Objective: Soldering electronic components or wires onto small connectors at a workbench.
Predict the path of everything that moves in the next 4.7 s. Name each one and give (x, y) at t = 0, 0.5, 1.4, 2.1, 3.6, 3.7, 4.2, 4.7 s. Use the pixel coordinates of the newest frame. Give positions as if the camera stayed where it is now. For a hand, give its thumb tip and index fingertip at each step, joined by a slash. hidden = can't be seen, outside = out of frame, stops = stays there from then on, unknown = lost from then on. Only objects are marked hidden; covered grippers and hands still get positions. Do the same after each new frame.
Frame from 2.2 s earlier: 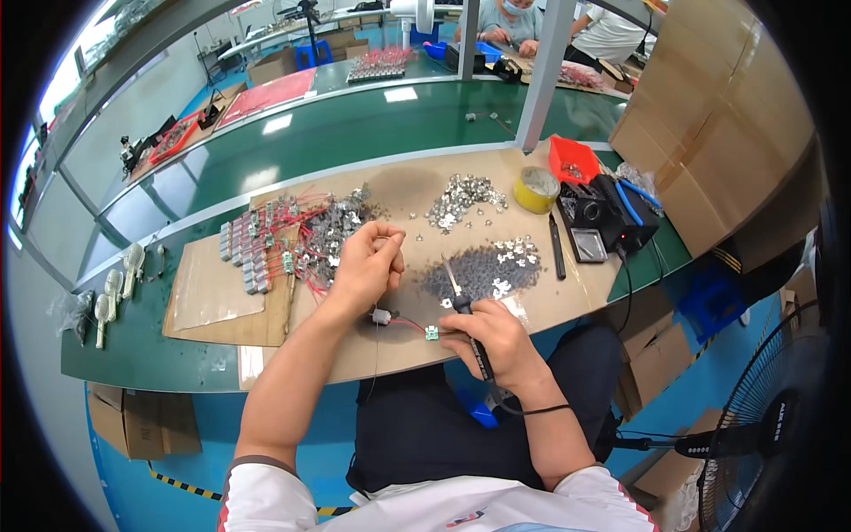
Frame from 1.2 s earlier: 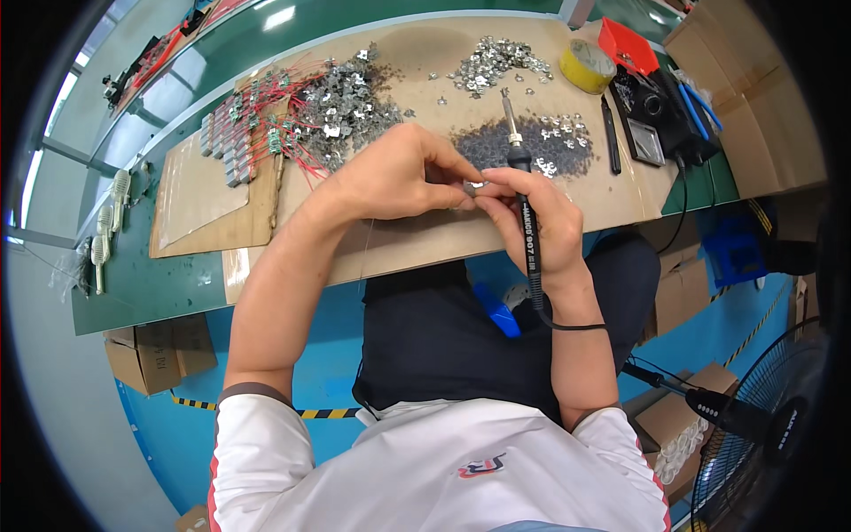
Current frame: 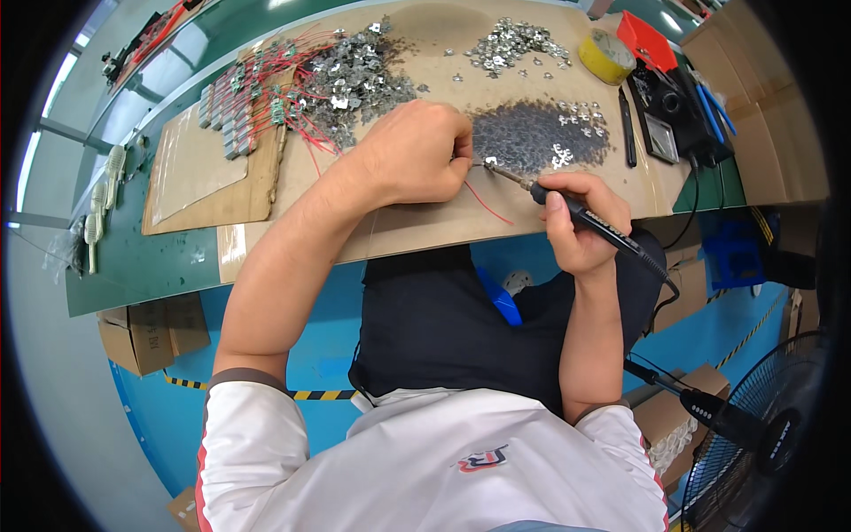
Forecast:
black soldering iron: (572, 209) (570, 208) (590, 202) (605, 169) (595, 192) (607, 175) (593, 171) (582, 177)
right hand: (558, 188)/(552, 175) (554, 192)/(547, 180) (574, 187)/(566, 176) (601, 159)/(590, 135) (593, 178)/(580, 164) (603, 165)/(591, 142) (578, 163)/(575, 146) unknown

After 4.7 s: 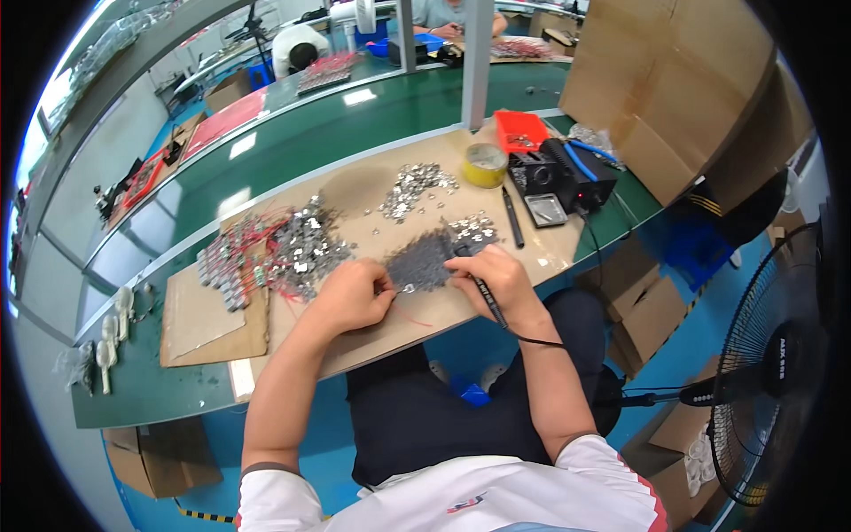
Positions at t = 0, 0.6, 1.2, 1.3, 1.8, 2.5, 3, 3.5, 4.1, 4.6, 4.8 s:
black soldering iron: (477, 273) (468, 283) (460, 280) (459, 279) (475, 271) (509, 291) (505, 295) stops
thin solder wire: hidden hidden (327, 344) (333, 341) (368, 326) (371, 354) (373, 353) (371, 362) (379, 352) (380, 350) (373, 340)
green circuit board with red wires and gray connector: (406, 315) (401, 311) (372, 282) (337, 302) (337, 302) (337, 302) (337, 302) (337, 302) (337, 302) (337, 302) (405, 259)
small metal contact plate: (408, 287) (406, 285) (378, 261) hidden hidden hidden hidden hidden hidden hidden hidden
left hand: (387, 293)/(382, 291) (385, 291)/(382, 290) (365, 266)/(357, 256) (363, 250)/(352, 236) (401, 245)/(395, 247) (415, 283)/(412, 282) (415, 286)/(413, 288) (417, 286)/(415, 288) (422, 288)/(419, 288) (426, 280)/(422, 279) (407, 249)/(402, 248)

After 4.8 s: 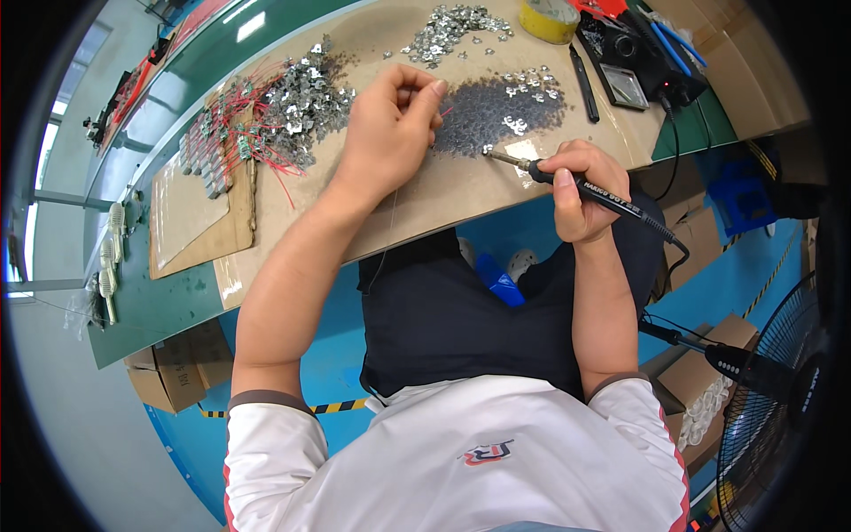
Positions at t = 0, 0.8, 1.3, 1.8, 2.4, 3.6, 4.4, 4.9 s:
black soldering iron: (574, 184) (579, 180) (575, 180) (577, 182) (584, 171) (534, 157) (529, 153) (541, 153)
thin solder wire: (392, 217) (378, 235) (373, 244) (372, 249) (374, 246) (374, 248) (323, 217) (295, 199)
green circuit board with red wires and gray connector: (443, 110) (449, 118) (459, 143) (461, 145) (462, 146) (462, 147) (400, 147) (344, 32)
left hand: (446, 99)/(439, 98) (454, 127)/(451, 122) (462, 149)/(462, 146) (463, 150)/(463, 148) (465, 151)/(463, 145) (466, 154)/(465, 147) (397, 161)/(375, 146) (332, 81)/(319, 87)
right hand: (558, 169)/(550, 165) (569, 159)/(557, 159) (562, 161)/(551, 160) (564, 163)/(554, 161) (577, 154)/(564, 148) (507, 149)/(498, 128) (506, 152)/(497, 132) (515, 147)/(509, 126)

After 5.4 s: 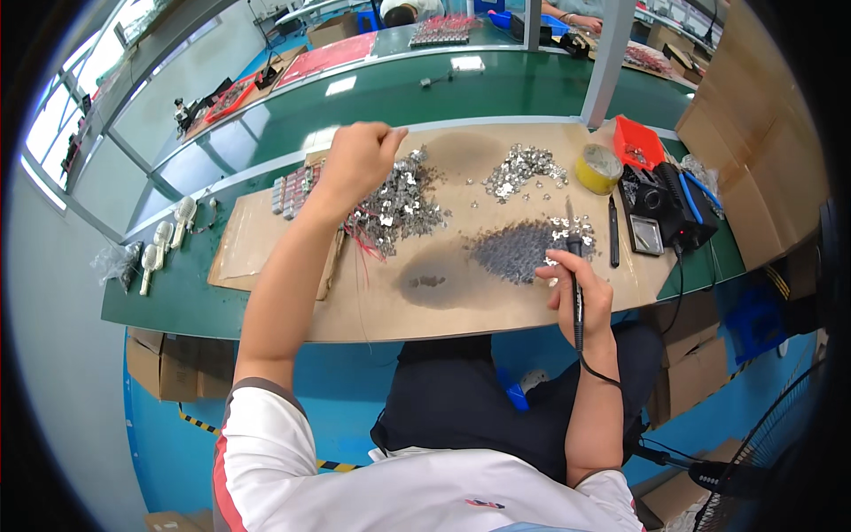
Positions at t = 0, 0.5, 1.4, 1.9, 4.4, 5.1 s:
black soldering iron: (576, 277) (464, 219) (537, 247) (552, 271) (577, 315) (576, 316)
thin solder wire: (359, 299) (325, 316) (274, 341) hidden hidden (437, 321)
green circuit board with red wires and gray connector: hidden hidden (277, 205) (472, 278) (486, 301) (486, 301)
left hand: (399, 132)/(389, 139) (286, 231)/(282, 222) (275, 215)/(270, 209) (407, 272)/(412, 257) unknown
right hand: (555, 268)/(548, 254) (452, 225)/(444, 204) (519, 248)/(513, 228) (541, 272)/(532, 253) (566, 305)/(560, 296) (567, 304)/(560, 296)

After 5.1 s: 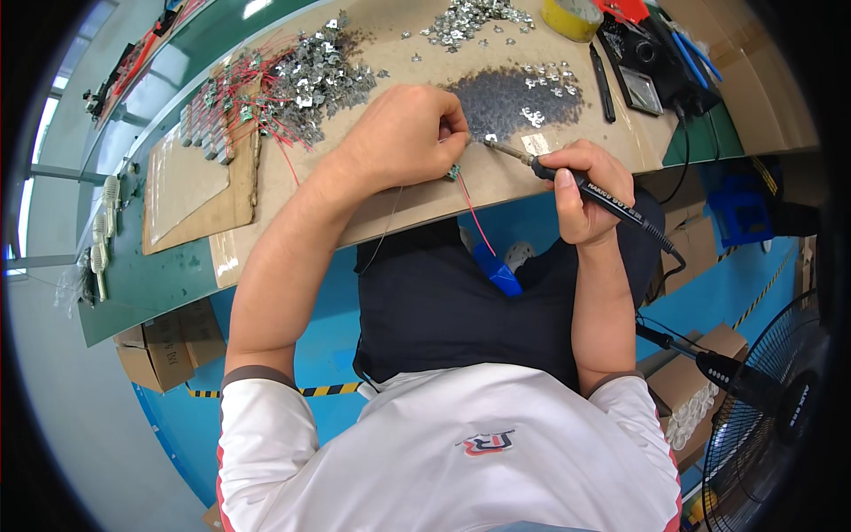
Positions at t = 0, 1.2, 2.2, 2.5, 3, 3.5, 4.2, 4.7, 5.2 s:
black soldering iron: (576, 182) (528, 173) (589, 171) (577, 177) (577, 179) (575, 180) (568, 126) (547, 149) (546, 145)
thin solder wire: (396, 209) (360, 224) (370, 228) stops
green circuit board with red wires and gray connector: (453, 172) (474, 154) (473, 169) stops
left hand: (456, 135)/(452, 133) (476, 184)/(470, 158) (464, 139)/(456, 135) stops
right hand: (562, 167)/(551, 158) (494, 164)/(488, 145) (574, 152)/(563, 133) (564, 157)/(552, 149) (560, 167)/(551, 157) (561, 166)/(550, 154) (547, 109)/(543, 89) (527, 141)/(514, 114) (527, 142)/(514, 111)

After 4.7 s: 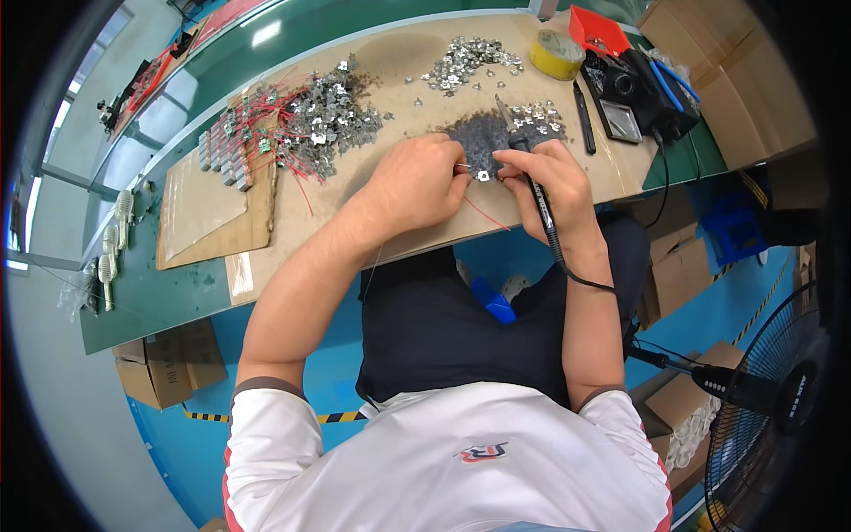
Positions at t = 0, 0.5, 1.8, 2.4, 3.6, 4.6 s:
black soldering iron: (533, 182) (532, 179) (538, 182) (578, 180) (577, 213) (578, 212)
thin solder wire: (376, 259) (376, 257) (403, 231) (405, 245) (412, 249) (413, 252)
green circuit board with red wires and gray connector: (472, 205) (471, 204) hidden (393, 147) stops
small metal contact plate: (483, 176) (482, 177) hidden hidden (425, 130) (425, 130)
left hand: (459, 178)/(453, 175) (461, 178)/(450, 172) (463, 136)/(455, 136) (471, 160)/(465, 158) (480, 175)/(473, 172) (486, 176)/(479, 171)
right hand: (516, 176)/(503, 152) (516, 177)/(503, 150) (519, 173)/(515, 154) (553, 172)/(558, 144) (560, 200)/(554, 188) (562, 199)/(555, 188)

